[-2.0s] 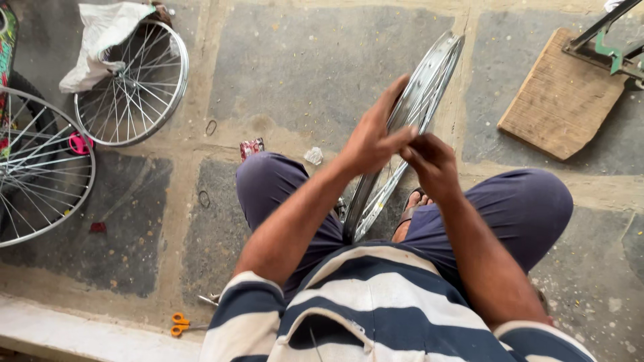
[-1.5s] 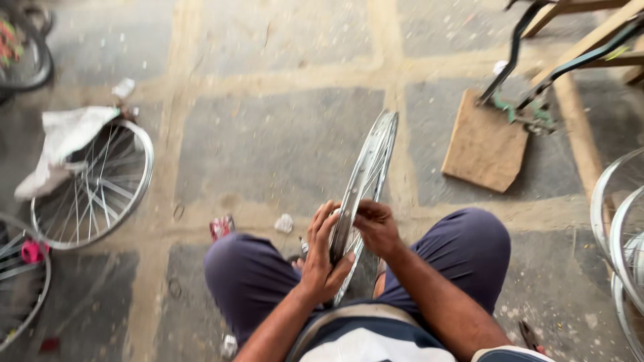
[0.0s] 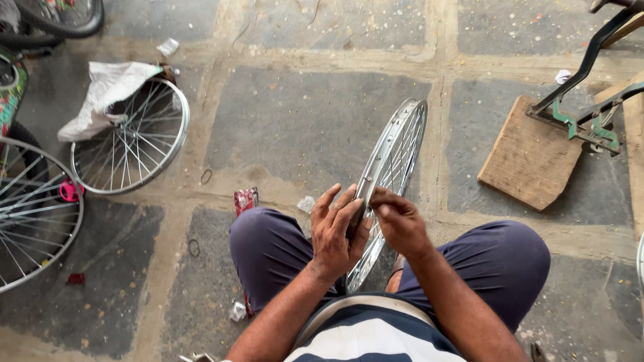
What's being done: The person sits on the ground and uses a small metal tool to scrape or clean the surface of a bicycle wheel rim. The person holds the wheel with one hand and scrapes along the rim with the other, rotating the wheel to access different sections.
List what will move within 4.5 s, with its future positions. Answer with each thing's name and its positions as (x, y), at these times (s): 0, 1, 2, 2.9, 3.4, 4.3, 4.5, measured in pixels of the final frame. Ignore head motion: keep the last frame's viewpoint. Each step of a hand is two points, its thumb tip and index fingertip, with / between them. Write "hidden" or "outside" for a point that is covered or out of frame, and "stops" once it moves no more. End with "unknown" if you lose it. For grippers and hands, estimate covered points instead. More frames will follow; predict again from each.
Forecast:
right hand: (380, 212)/(375, 199) (360, 214)/(358, 199) (377, 214)/(378, 204) (382, 209)/(377, 200) (375, 215)/(375, 204) (377, 216)/(379, 200) (374, 218)/(374, 199)

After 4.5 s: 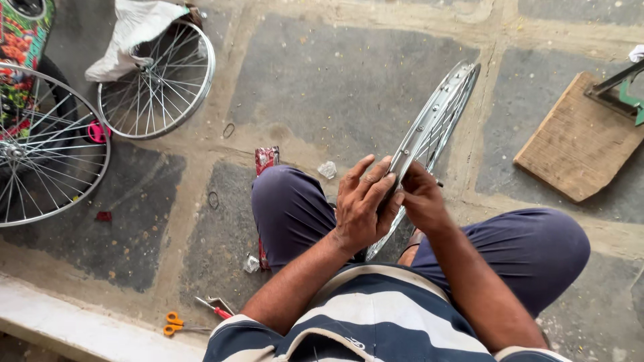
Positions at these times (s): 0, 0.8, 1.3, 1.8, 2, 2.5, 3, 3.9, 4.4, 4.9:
silver spoked bicycle wheel: (421, 151) (426, 154) (428, 152) (438, 165) (440, 165) (435, 162) (414, 164) (420, 166) (428, 163) (441, 166)
small metal spoke tool: hidden hidden hidden (450, 188) (448, 183) (444, 191) (428, 192) (434, 190) (437, 189) (445, 193)
left hand: (400, 194)/(392, 174) (410, 205)/(384, 161) (415, 220)/(400, 157) (425, 185)/(426, 145) (409, 174)/(432, 167) (408, 178)/(429, 172) (398, 168)/(411, 173) (398, 172)/(421, 169) (402, 174)/(419, 166) (410, 179)/(428, 176)
right hand: (397, 188)/(399, 168) (414, 188)/(415, 175) (413, 184)/(405, 174) (432, 177)/(438, 165) (427, 180)/(435, 161) (411, 183)/(422, 164) (412, 193)/(414, 160) (406, 188)/(414, 158) (407, 182)/(421, 163) (411, 178)/(432, 177)

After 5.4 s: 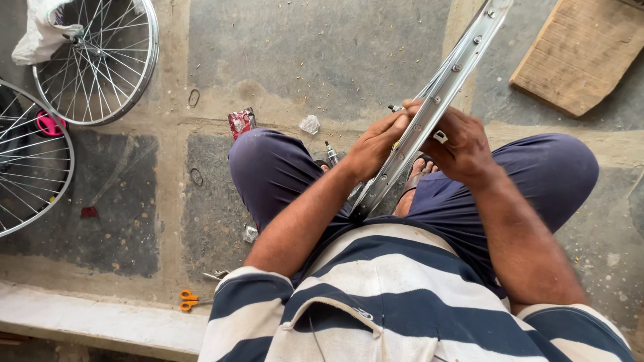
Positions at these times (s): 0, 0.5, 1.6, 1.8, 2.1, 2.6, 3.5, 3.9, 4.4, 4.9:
silver spoked bicycle wheel: (429, 106) (433, 113) (440, 102) (438, 103) (416, 103) (416, 102) (420, 102) stops
small metal spoke tool: (440, 137) hidden hidden hidden (418, 133) (415, 137) hidden hidden (419, 146) hidden
left hand: (399, 120)/(421, 116) (407, 124)/(428, 118) (401, 113)/(418, 106) (400, 163)/(400, 122) (399, 172)/(397, 112) (414, 171)/(381, 106) (416, 179)/(376, 109) (419, 184)/(377, 110) (414, 182)/(373, 111) (418, 183)/(377, 114)
right hand: (410, 140)/(411, 110) (419, 145)/(417, 106) (410, 129)/(421, 109) (410, 130)/(423, 106) (409, 148)/(425, 123) (436, 134)/(425, 124) (401, 130)/(411, 117) (397, 132)/(411, 116) (394, 138)/(414, 132) (395, 140)/(406, 120)

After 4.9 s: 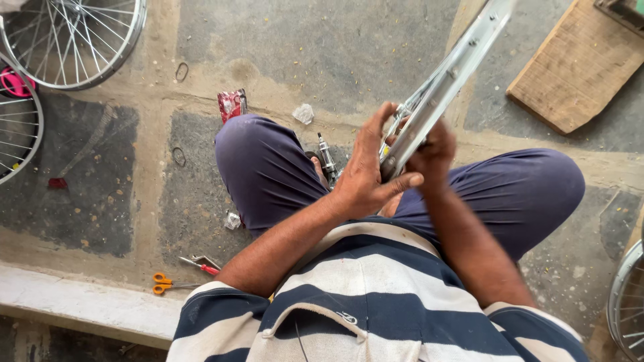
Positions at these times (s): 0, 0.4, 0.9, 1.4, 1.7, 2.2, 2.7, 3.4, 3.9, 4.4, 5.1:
silver spoked bicycle wheel: (431, 101) (436, 94) (427, 99) (428, 88) (430, 92) (425, 93) (422, 94) (420, 92) (416, 89) (415, 85) (411, 94)
left hand: (420, 182)/(384, 107) (418, 180)/(381, 106) (434, 103)/(436, 57) (412, 143)/(409, 109) (412, 147)/(412, 115) (413, 141)/(407, 108) (406, 140)/(399, 108) (404, 140)/(397, 107) (400, 137)/(388, 106) (396, 136)/(387, 106) (392, 138)/(382, 108)
right hand: (399, 135)/(411, 115) (416, 147)/(400, 126) (422, 124)/(417, 113) (430, 104)/(418, 95) (430, 104)/(418, 98) (397, 118)/(399, 94) (399, 124)/(399, 106) (394, 118)/(398, 94) (396, 125)/(401, 99) (395, 121)/(400, 108) (393, 123)/(395, 99)

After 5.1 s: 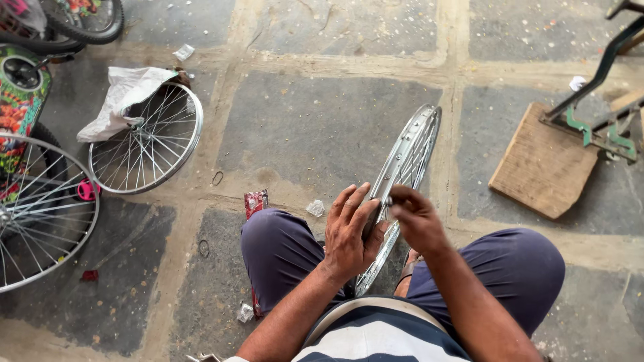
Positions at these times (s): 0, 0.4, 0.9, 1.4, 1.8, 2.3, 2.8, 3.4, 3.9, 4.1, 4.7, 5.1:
small metal spoke tool: (388, 202) (393, 205) (400, 210) (407, 214) (409, 214) (411, 214) (400, 218) (402, 215) (405, 213) hidden hidden hidden
left hand: (385, 222)/(375, 199) (388, 225)/(379, 202) (394, 227)/(386, 205) (402, 237)/(368, 188) (405, 243)/(364, 184) (406, 247)/(366, 186) (402, 242)/(363, 186) (400, 242)/(365, 187) (400, 242)/(380, 193) (392, 239)/(375, 192) (383, 229)/(365, 181) (362, 192)/(378, 188)
right hand: (388, 214)/(388, 195) (389, 213)/(387, 193) (386, 209)/(381, 195) (393, 216)/(395, 201) (393, 214)/(390, 198) (402, 222)/(405, 200) (399, 221)/(385, 203) (403, 214)/(398, 198) (387, 222)/(388, 200) (382, 217)/(377, 194) (370, 211)/(372, 199) (388, 208)/(396, 199)

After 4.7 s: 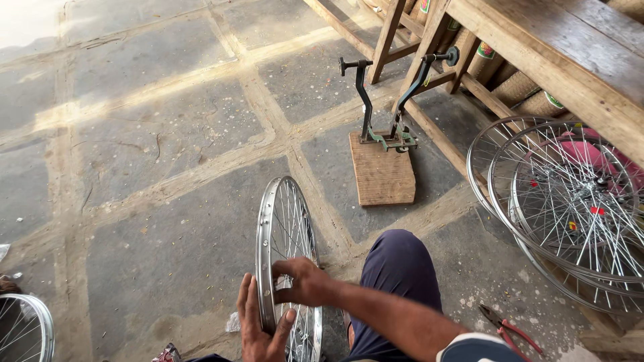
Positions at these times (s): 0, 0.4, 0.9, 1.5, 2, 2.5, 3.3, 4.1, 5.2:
silver spoked bicycle wheel: (288, 271) (292, 272) (313, 263) (301, 263) (297, 256) (289, 262) (296, 257) (289, 255) (294, 253)
small metal spoke tool: hidden hidden (333, 276) (318, 276) (324, 274) (307, 270) hidden hidden hidden
left hand: (292, 309)/(253, 277) (261, 285)/(275, 270) (310, 267)/(330, 272) (272, 283)/(298, 267) (311, 317)/(290, 286) (309, 336)/(289, 319) (316, 300)/(274, 270) (298, 304)/(263, 278) (297, 302)/(277, 278)
right hand: (277, 298)/(272, 285) (286, 287)/(287, 275) (321, 289)/(301, 265) (290, 285)/(307, 273) (305, 277)/(306, 268) (313, 269)/(303, 265) (303, 272)/(294, 268) (292, 270)/(283, 266) (290, 273)/(282, 271)

